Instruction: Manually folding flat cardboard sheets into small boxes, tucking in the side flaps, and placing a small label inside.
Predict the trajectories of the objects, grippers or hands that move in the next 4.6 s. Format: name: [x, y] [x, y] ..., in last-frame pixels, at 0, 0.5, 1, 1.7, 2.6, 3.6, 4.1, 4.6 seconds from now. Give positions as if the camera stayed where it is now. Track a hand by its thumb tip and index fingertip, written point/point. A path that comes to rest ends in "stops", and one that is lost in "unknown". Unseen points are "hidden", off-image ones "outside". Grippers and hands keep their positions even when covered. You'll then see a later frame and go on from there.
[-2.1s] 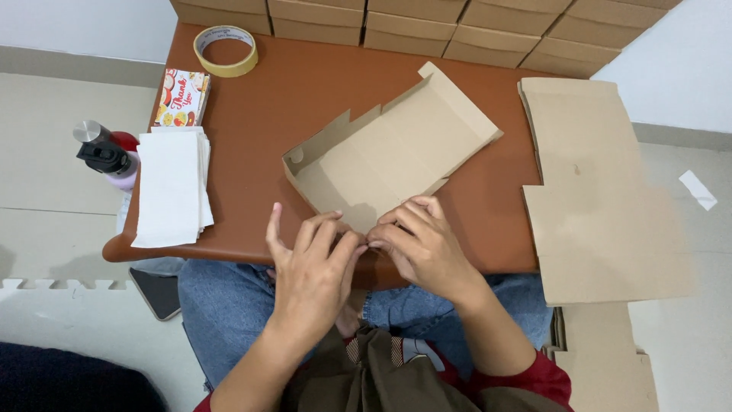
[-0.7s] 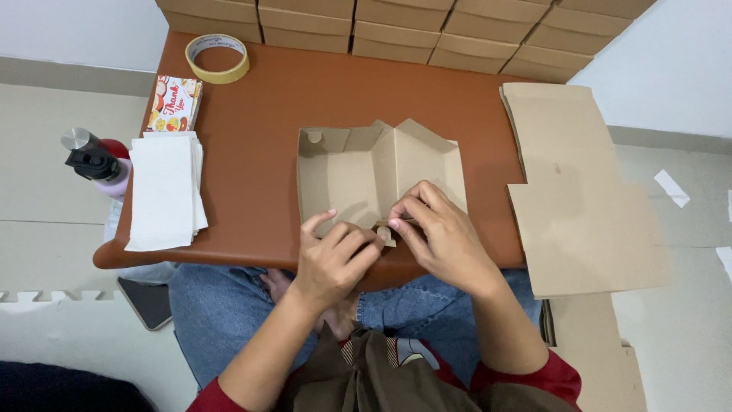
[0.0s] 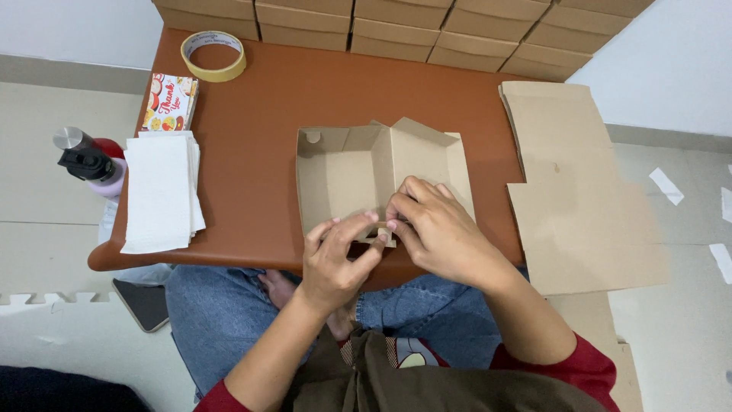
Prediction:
brown cardboard box with hinged lid: [382, 179] [377, 173] [378, 168] [384, 159] [371, 172] [371, 179] stops
left hand: [381, 232]/[379, 239] [380, 236]/[372, 243] [374, 224]/[373, 213] [338, 257]/[361, 242] [348, 201]/[342, 203] [379, 222]/[376, 223] [378, 218]/[373, 222] [381, 218]/[378, 218]
right hand: [393, 223]/[396, 229] [390, 220]/[392, 227] [383, 205]/[379, 212] [470, 160]/[444, 139] [427, 225]/[418, 226] [391, 238]/[391, 251] stops

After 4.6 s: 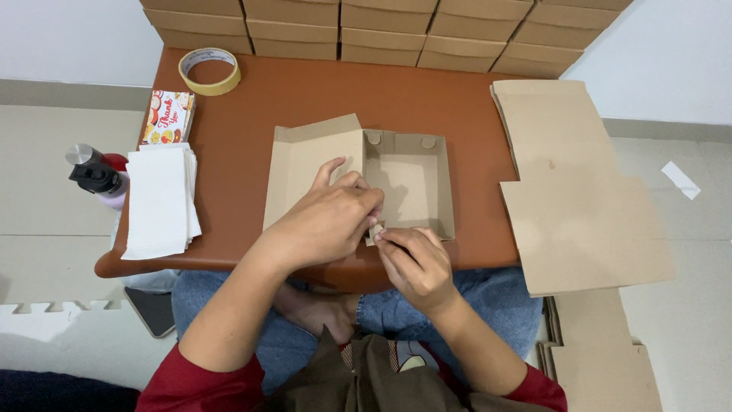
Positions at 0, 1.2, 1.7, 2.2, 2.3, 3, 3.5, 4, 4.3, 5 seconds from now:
brown cardboard box with hinged lid: [364, 181] [362, 183] [392, 167] [384, 166] [385, 166] [386, 166] [386, 167] [385, 165] [384, 167] [370, 174]
left hand: [371, 220]/[369, 219] [370, 234]/[379, 205] [320, 248]/[329, 228] [326, 234]/[324, 228] [327, 230]/[320, 226] [337, 236]/[345, 233] [342, 230]/[340, 224] [340, 230]/[336, 226] [336, 231]/[331, 234] [364, 261]/[360, 255]
right hand: [379, 233]/[380, 246] [391, 223]/[389, 226] [432, 199]/[424, 204] [371, 222]/[366, 226] [370, 227]/[367, 232] [359, 235]/[358, 243] [354, 233]/[353, 243] [349, 227]/[352, 241] [344, 232]/[347, 245] [369, 266]/[375, 261]

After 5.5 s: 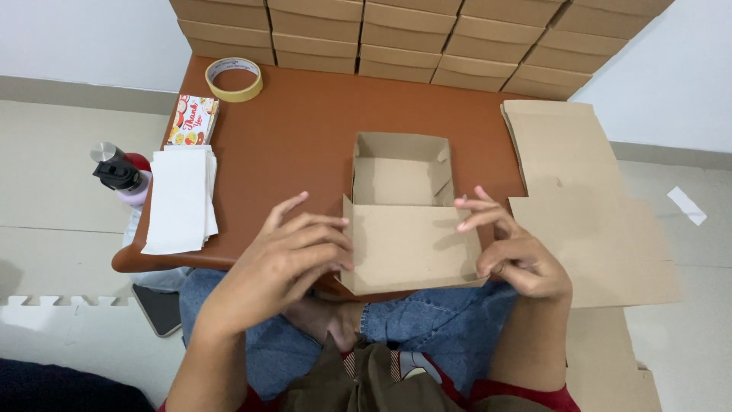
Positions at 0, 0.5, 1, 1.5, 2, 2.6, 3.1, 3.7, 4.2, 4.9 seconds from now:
brown cardboard box with hinged lid: [406, 212] [407, 179] [403, 171] [421, 171] [416, 171] [415, 172] [414, 170] [409, 166] [411, 173] [394, 169]
left hand: [338, 276]/[347, 269] [422, 252]/[422, 252] [418, 243]/[418, 244] [422, 240]/[422, 247] [428, 242]/[425, 252] [430, 245]/[422, 252] [427, 244]/[421, 252] [433, 240]/[434, 231] [352, 254]/[343, 230] [346, 243]/[349, 226]
right hand: [490, 268]/[484, 280] [443, 262]/[447, 260] [454, 235]/[457, 233] [440, 232]/[442, 227] [441, 239]/[444, 227] [439, 251]/[437, 245] [431, 262]/[434, 239] [445, 247]/[445, 242] [510, 192]/[503, 199] [422, 234]/[421, 218]

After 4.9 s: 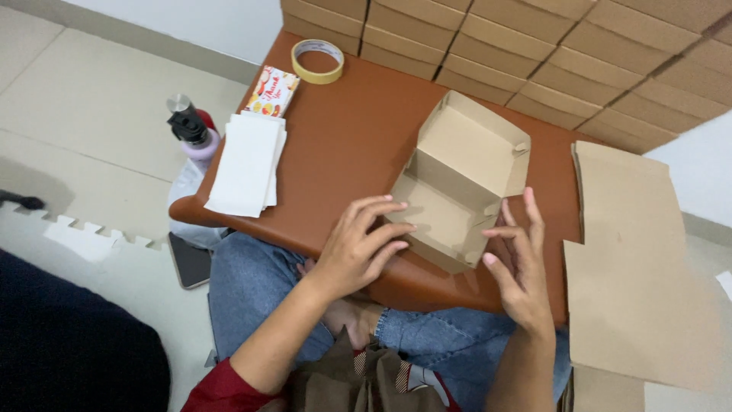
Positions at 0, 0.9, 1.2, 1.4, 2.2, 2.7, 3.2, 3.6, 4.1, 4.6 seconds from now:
brown cardboard box with hinged lid: [461, 181] [450, 181] [450, 181] [450, 181] [450, 181] [450, 181] [457, 175] [442, 196] [438, 196] [443, 201]
white paper napkin: [245, 165] [243, 160] [260, 202] [330, 255] [436, 225] [435, 209] [435, 209] [435, 209] [435, 209] hidden
left hand: [405, 243]/[412, 228] [199, 247]/[189, 220] [248, 228]/[221, 183] [287, 251]/[296, 237] [410, 202]/[410, 211] [435, 160]/[421, 157] [419, 135]/[411, 138] [386, 168]/[397, 153] [387, 169]/[397, 147] [384, 175]/[403, 157]
right hand: [480, 252]/[483, 236] [239, 214]/[234, 203] [281, 227]/[274, 221] [378, 268]/[381, 260] [455, 226]/[458, 229] [518, 184]/[522, 188] [515, 183]/[521, 162] [502, 205]/[512, 190] [495, 199]/[497, 185] [489, 206]/[490, 180]

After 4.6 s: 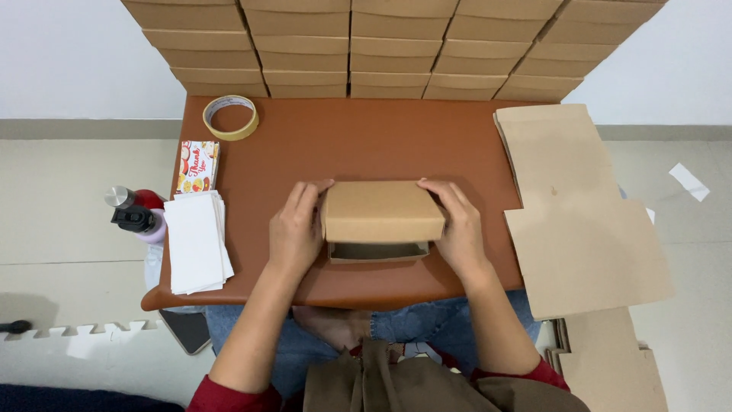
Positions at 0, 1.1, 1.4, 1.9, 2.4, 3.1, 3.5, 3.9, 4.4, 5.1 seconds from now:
brown cardboard box with hinged lid: [381, 217] [389, 210] [469, 126] outside outside outside hidden hidden hidden hidden
flat die-cut cardboard sheet: [573, 209] [573, 209] [573, 209] [573, 209] [573, 209] [573, 209] [573, 209] [573, 209] [593, 203] [597, 199]
left hand: [320, 208]/[331, 187] [348, 253]/[345, 227] [410, 170]/[419, 138] outside outside [402, 174]/[397, 149] [384, 245]/[375, 209] [429, 254]/[432, 221] [512, 278]/[520, 242] [513, 278]/[531, 254]
right hand: [427, 207]/[417, 185] [427, 252]/[431, 229] [505, 185]/[514, 154] outside outside [443, 199]/[440, 161] [395, 248]/[399, 212] [460, 244]/[469, 214] [528, 256]/[546, 245] [535, 270]/[556, 249]

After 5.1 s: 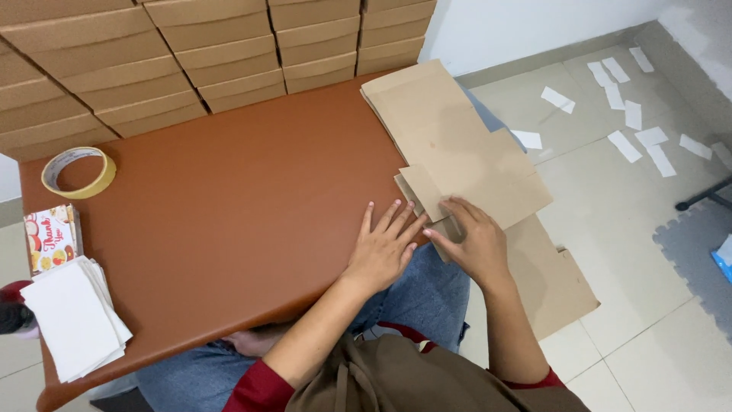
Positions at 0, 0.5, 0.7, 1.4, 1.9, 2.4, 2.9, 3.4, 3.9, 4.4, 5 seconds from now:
flat die-cut cardboard sheet: [457, 151] [484, 116] [472, 121] [188, 272] [201, 264] [206, 260] [207, 249] [174, 273] [209, 244] [216, 245] [203, 253]
left hand: [416, 245]/[426, 217] [415, 247]/[425, 215] [411, 249]/[415, 205] [246, 334]/[245, 303] [227, 293]/[197, 272] [212, 296]/[223, 277] [249, 337]/[217, 282] [185, 289]/[166, 285] [287, 267]/[248, 238] [253, 214]/[216, 182] [288, 254]/[268, 217]
right hand: [431, 231]/[444, 206] [538, 155]/[529, 160] [524, 166]/[517, 172] [262, 301]/[251, 273] [346, 256]/[342, 230] [260, 330]/[266, 270] [339, 306]/[315, 254] [352, 256]/[349, 252] [318, 262]/[303, 244] [290, 300]/[290, 255] [321, 253]/[317, 223]

